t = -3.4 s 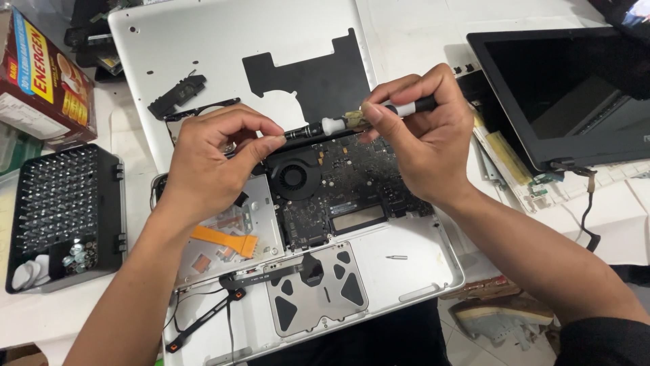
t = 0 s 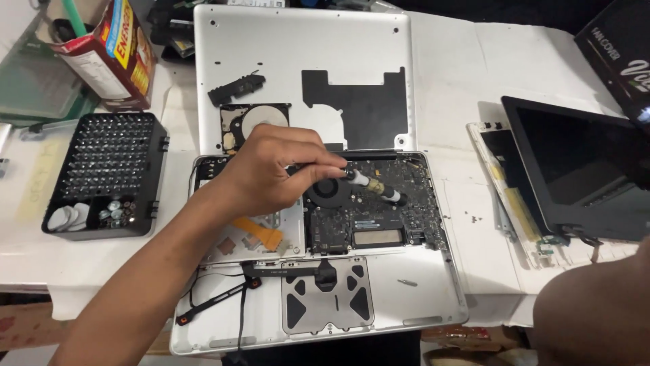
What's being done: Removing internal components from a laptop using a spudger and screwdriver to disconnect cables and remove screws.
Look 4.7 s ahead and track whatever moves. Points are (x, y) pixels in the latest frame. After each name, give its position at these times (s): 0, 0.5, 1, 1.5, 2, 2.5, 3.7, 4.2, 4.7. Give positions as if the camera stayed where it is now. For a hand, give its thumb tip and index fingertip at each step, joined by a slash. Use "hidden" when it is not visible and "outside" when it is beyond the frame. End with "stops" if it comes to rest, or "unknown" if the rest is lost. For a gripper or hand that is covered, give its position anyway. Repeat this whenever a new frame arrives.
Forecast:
white and black precision screwdriver with taped handle: (374, 186) (377, 184) (376, 174) (379, 157) (395, 134) (397, 138) (393, 163) (391, 165) (390, 168)
left hand: (340, 173)/(345, 169) (339, 168)/(348, 169) (334, 160)/(342, 156) (321, 138)/(326, 136) (322, 141)/(326, 127) (316, 132)/(313, 145) (337, 167)/(343, 162) (332, 157)/(335, 161) (331, 158)/(335, 160)

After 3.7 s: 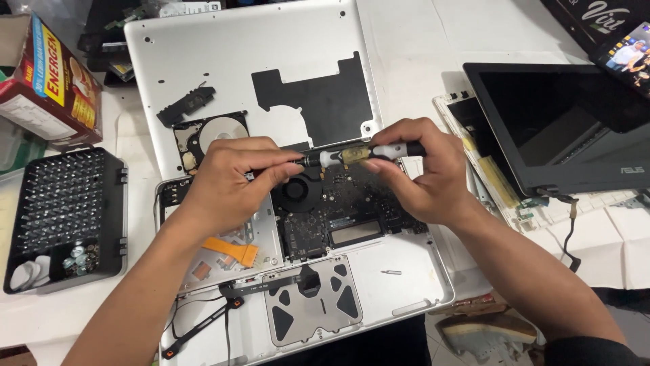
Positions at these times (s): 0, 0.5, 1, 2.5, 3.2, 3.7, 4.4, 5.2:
white and black precision screwdriver with taped handle: (354, 155) (353, 156) (353, 160) (348, 160) (341, 120) (354, 121) (351, 127) (392, 101)
left hand: (299, 168)/(305, 161) (292, 158)/(296, 161) (291, 160)/(296, 160) (281, 156)/(289, 156) (282, 146)/(285, 137) (291, 160)/(292, 158) (293, 165)/(286, 168) (297, 174)/(295, 165)

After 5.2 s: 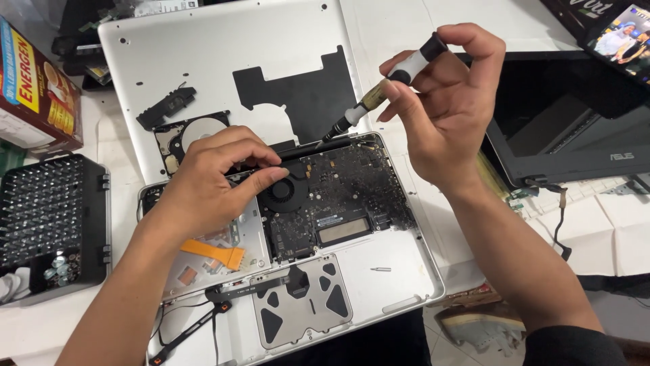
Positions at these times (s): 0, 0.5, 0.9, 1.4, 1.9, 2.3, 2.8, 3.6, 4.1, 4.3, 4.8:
white and black precision screwdriver with taped handle: (375, 97) (384, 85) (382, 94) (371, 103) (369, 103) (367, 105) (369, 103) (374, 104) (381, 105) stops
left hand: (283, 175)/(281, 166) (284, 161)/(280, 155) (313, 175)/(308, 160) (294, 179)/(296, 165) (292, 172)/(295, 167) (290, 167)/(296, 167) (289, 165)/(296, 168) (288, 169)/(294, 168) (289, 169)/(294, 169) (289, 169)/(292, 170) (289, 169)/(290, 176)
right hand: (390, 81)/(440, 46) (400, 67)/(451, 35) (386, 73)/(428, 38) (369, 84)/(400, 49) (371, 82)/(399, 51) (363, 88)/(400, 52) (371, 82)/(399, 53) (372, 66)/(405, 55) (360, 70)/(402, 64) (386, 59)/(412, 67) (390, 70)/(396, 65)

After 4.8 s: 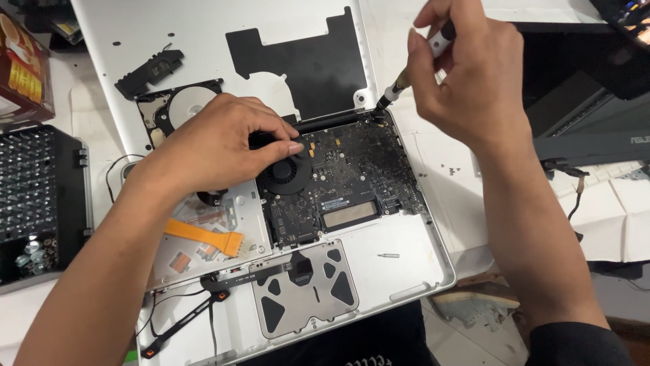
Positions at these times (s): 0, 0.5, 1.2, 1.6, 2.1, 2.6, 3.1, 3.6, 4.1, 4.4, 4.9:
white and black precision screwdriver with taped handle: (406, 77) (407, 79) (409, 78) (409, 79) (412, 78) (412, 74) (413, 79) (413, 78) (419, 79) (423, 103) (409, 159)
left hand: (297, 147)/(297, 155) (297, 148)/(297, 155) (296, 147)/(298, 153) (297, 147)/(299, 152) (297, 148)/(300, 153) (297, 147)/(299, 152) (297, 146)/(300, 149) (296, 146)/(300, 148) (297, 148)/(300, 147) (305, 159)/(307, 150) (388, 242)/(362, 241)
right hand: (416, 35)/(425, 28) (426, 32)/(428, 21) (409, 36)/(433, 29) (414, 41)/(430, 29) (426, 66)/(433, 32) (378, 61)/(428, 33) (423, 58)/(438, 27) (385, 54)/(436, 32) (432, 26)/(447, 22) (423, 52)/(429, 49) (387, 122)/(412, 121)

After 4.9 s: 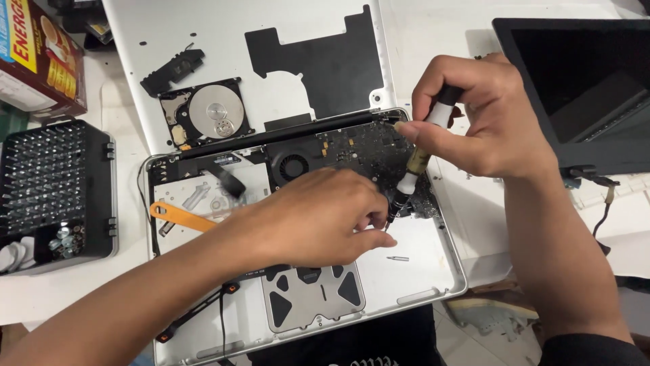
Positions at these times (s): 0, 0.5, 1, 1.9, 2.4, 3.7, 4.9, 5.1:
white and black precision screwdriver with taped handle: (418, 161) (440, 149) (464, 84) (456, 82) (457, 96) (449, 111) (467, 175) (459, 184)
left hand: (394, 244)/(368, 241) (391, 252)/(365, 256) (323, 160)/(314, 150) (315, 153)/(320, 134) (313, 149)/(318, 134) stops
right hand: (397, 123)/(422, 122) (419, 108)/(448, 113) (473, 27)/(502, 47) (467, 28)/(493, 46) (467, 39)/(493, 58) (451, 59)/(479, 78) (459, 120)/(497, 146) (456, 130)/(486, 156)

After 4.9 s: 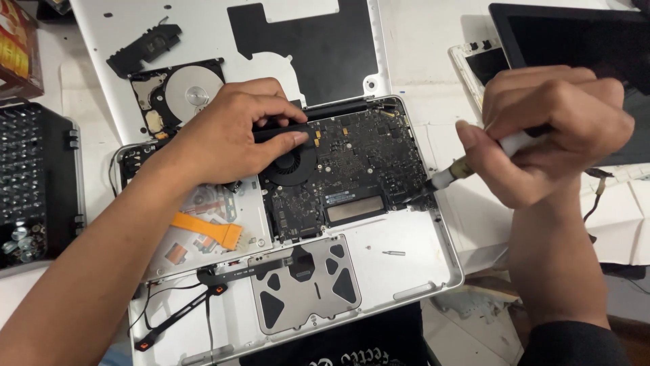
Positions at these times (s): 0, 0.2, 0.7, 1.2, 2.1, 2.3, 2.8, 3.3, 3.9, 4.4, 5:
white and black precision screwdriver with taped handle: (463, 168) (456, 177) (443, 191) (431, 181) (443, 187) (449, 188) (449, 184) (448, 184) (427, 172) (439, 175) (440, 174)
left hand: (302, 138)/(307, 125) (302, 137)/(306, 124) (302, 137)/(305, 123) (300, 137)/(304, 125) (301, 136)/(304, 123) (301, 138)/(305, 124) (301, 136)/(306, 124) (304, 139)/(307, 127) (291, 142)/(287, 137) (178, 254)/(195, 218) (182, 250)/(212, 227)
right hand: (457, 108)/(496, 137) (453, 119)/(484, 147) (445, 166)/(468, 174) (432, 161)/(445, 144) (453, 159)/(477, 155) (467, 178)/(484, 173) (464, 178)/(480, 187) (463, 169)/(474, 160) (402, 147)/(421, 146) (437, 135)/(450, 133) (435, 143)/(447, 132)

